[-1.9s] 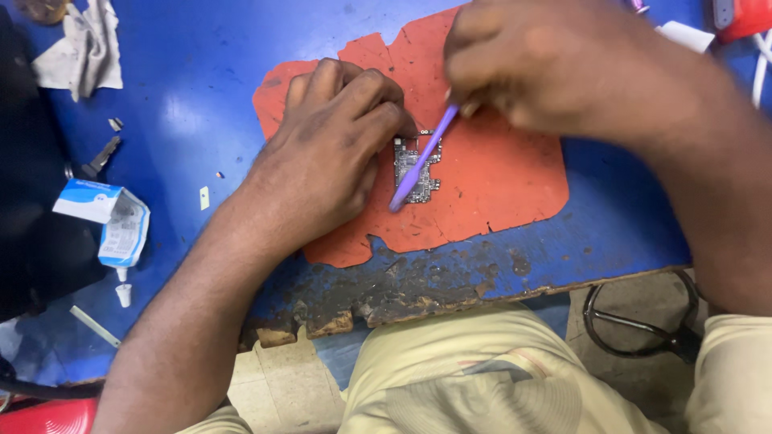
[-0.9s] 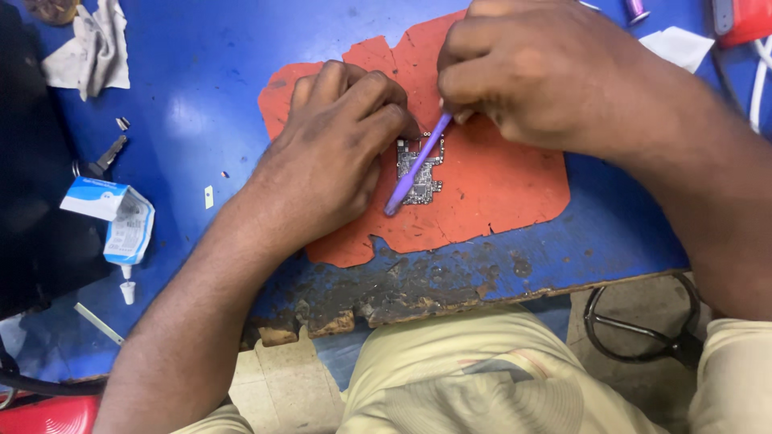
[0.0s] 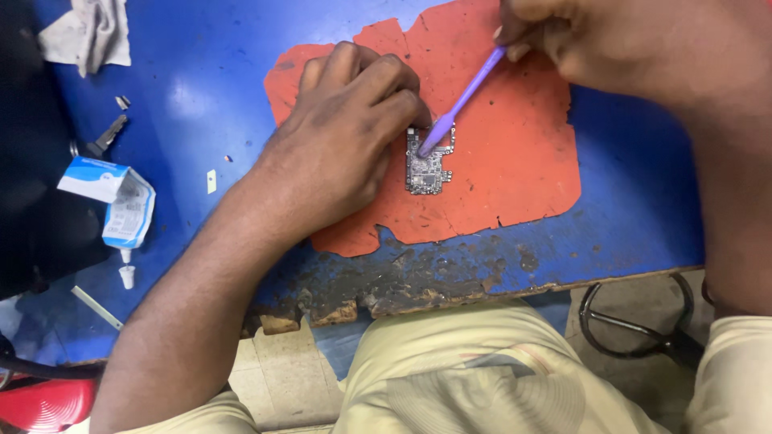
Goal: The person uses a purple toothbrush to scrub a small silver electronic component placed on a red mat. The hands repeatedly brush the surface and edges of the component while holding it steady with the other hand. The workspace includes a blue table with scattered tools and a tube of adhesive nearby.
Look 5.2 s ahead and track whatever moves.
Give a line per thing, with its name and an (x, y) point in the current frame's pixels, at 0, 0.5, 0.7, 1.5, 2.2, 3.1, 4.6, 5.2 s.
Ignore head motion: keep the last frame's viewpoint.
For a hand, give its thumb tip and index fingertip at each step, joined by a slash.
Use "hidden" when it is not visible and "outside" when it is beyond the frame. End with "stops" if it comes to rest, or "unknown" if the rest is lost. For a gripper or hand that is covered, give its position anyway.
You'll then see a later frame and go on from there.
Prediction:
purple toothbrush: (467, 95) (437, 138) (464, 104) (450, 121) (440, 130) (465, 99) (447, 141) (453, 108)
right hand: (518, 35)/(492, 39) (513, 89)/(493, 87) (515, 75)/(480, 63) (534, 78)/(508, 74) (512, 80)/(488, 81) (527, 65)/(489, 56) (531, 90)/(501, 95) (548, 72)/(504, 60)

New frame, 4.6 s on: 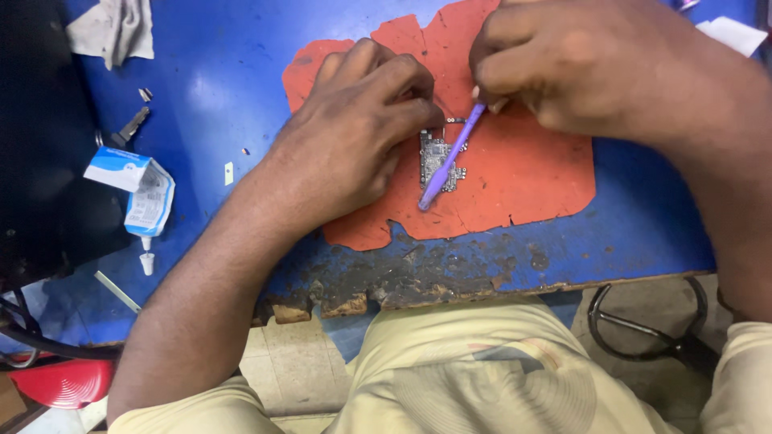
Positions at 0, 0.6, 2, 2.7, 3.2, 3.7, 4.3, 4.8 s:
purple toothbrush: (461, 140) (468, 107) (467, 115) (450, 131) (478, 99) (447, 137) (456, 122) (462, 123)
right hand: (548, 89)/(517, 94) (566, 72)/(522, 59) (560, 71)/(531, 65) (530, 95)/(503, 91) (546, 58)/(511, 51) (522, 92)/(502, 90) (544, 75)/(507, 72) (547, 84)/(509, 78)

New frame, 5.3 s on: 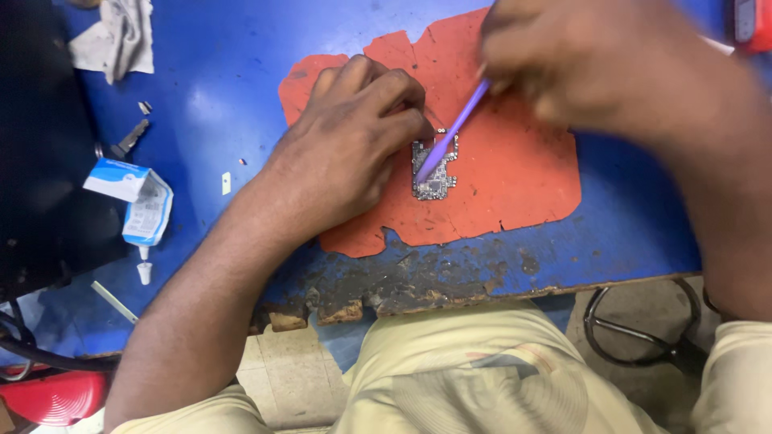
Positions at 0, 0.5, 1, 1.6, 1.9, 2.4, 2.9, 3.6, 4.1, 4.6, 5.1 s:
purple toothbrush: (461, 118) (461, 137) (471, 114) (480, 107) (460, 128) (451, 124) (445, 146) (436, 152) (463, 113) (457, 120) (446, 143)
right hand: (541, 89)/(511, 77) (533, 99)/(502, 90) (548, 73)/(520, 68) (538, 61)/(512, 63) (541, 92)/(511, 86) (525, 82)/(501, 77) (517, 111)/(491, 101) (504, 115)/(487, 110) (539, 78)/(508, 67) (545, 74)/(503, 69) (525, 96)/(495, 92)

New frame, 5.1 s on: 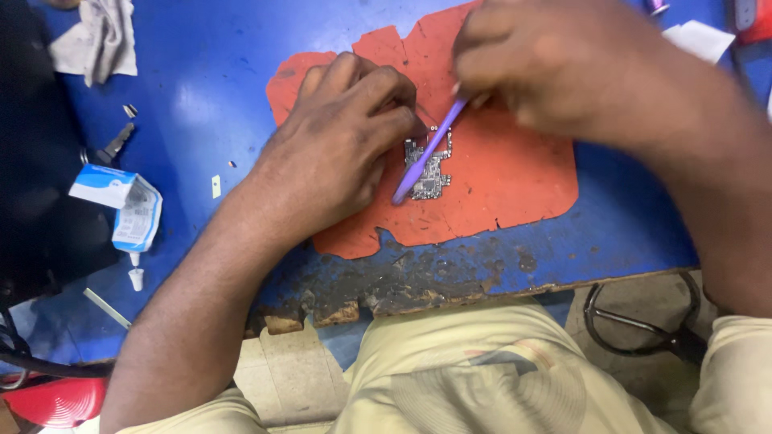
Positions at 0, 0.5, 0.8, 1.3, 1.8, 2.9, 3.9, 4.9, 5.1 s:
purple toothbrush: (437, 139) (462, 102) (452, 116) (444, 118) (432, 144) (432, 136) (427, 152) (398, 124) (384, 164)
left hand: (385, 149)/(410, 133) (382, 146)/(413, 132) (381, 148)/(411, 132) (385, 152)/(415, 130) (386, 153)/(414, 132) (386, 155)/(414, 134) (384, 155)/(414, 134) (414, 125)/(435, 64) (429, 168)/(440, 151)
right hand: (515, 89)/(484, 86) (539, 57)/(507, 47) (538, 74)/(497, 63) (528, 78)/(489, 67) (504, 109)/(484, 97) (513, 105)/(484, 94) (493, 109)/(477, 108) (454, 83)/(450, 77) (440, 129)/(446, 113)

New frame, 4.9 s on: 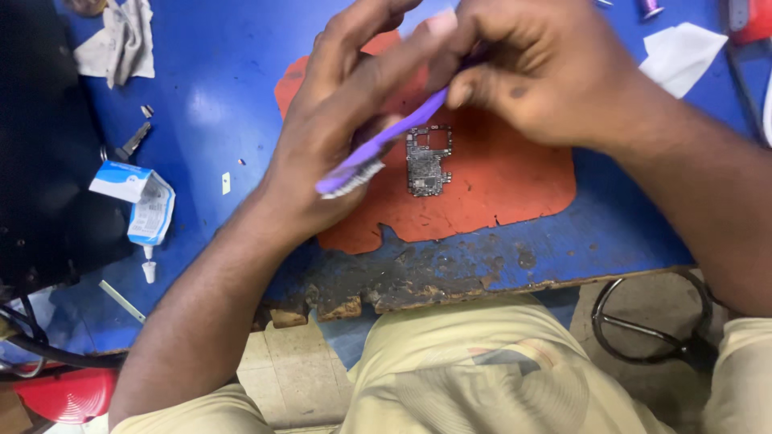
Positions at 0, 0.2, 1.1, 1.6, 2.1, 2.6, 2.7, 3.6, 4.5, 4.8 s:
purple toothbrush: (398, 128) (384, 165) (381, 137) (391, 159) (373, 131) (383, 144) (375, 133) (377, 133) (376, 124) (371, 125)
small silver circuit board: (427, 163) (427, 163) (427, 163) (420, 165) (431, 162) (427, 163) (425, 160) (423, 146) stops
left hand: (412, 128)/(431, 70) (425, 168)/(435, 152) (341, 125)/(337, 121) (366, 146)/(376, 142) (343, 114)/(338, 118) (355, 133)/(348, 140) (338, 124)/(340, 125) (350, 118)/(342, 120) (345, 114)/(345, 111) (339, 117)/(336, 113)
right hand: (451, 89)/(448, 84) (438, 133)/(444, 118) (470, 79)/(436, 78) (455, 134)/(408, 126) (488, 119)/(450, 121) (466, 174)/(437, 121) (466, 170)/(442, 116) (456, 177)/(459, 111) (480, 127)/(454, 117) (476, 127)/(452, 117)

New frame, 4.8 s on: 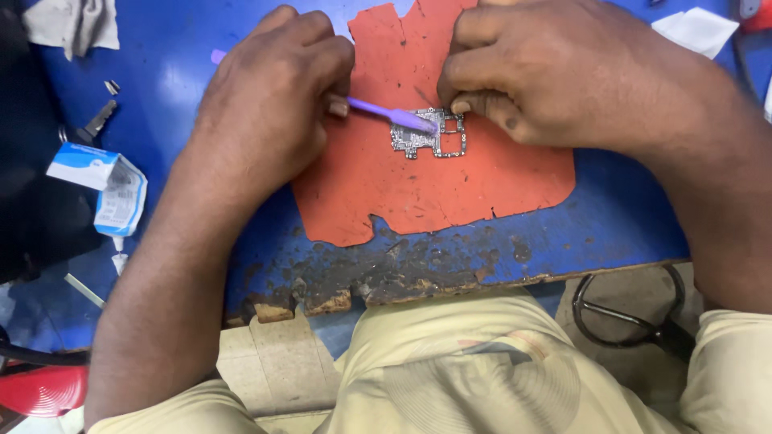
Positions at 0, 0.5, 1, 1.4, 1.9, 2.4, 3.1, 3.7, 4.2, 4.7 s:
purple toothbrush: (364, 106) (380, 123) (373, 110) (390, 125) (366, 108) (379, 121) (364, 114) (385, 132) (368, 116) (388, 134)
left hand: (330, 96)/(326, 91) (349, 117)/(355, 113) (342, 101)/(342, 96) (359, 124)/(367, 115) (336, 102)/(336, 95) (353, 115)/(351, 108) (336, 107)/(332, 101) (353, 128)/(359, 125) (336, 110)/(338, 103) (353, 130)/(364, 126)

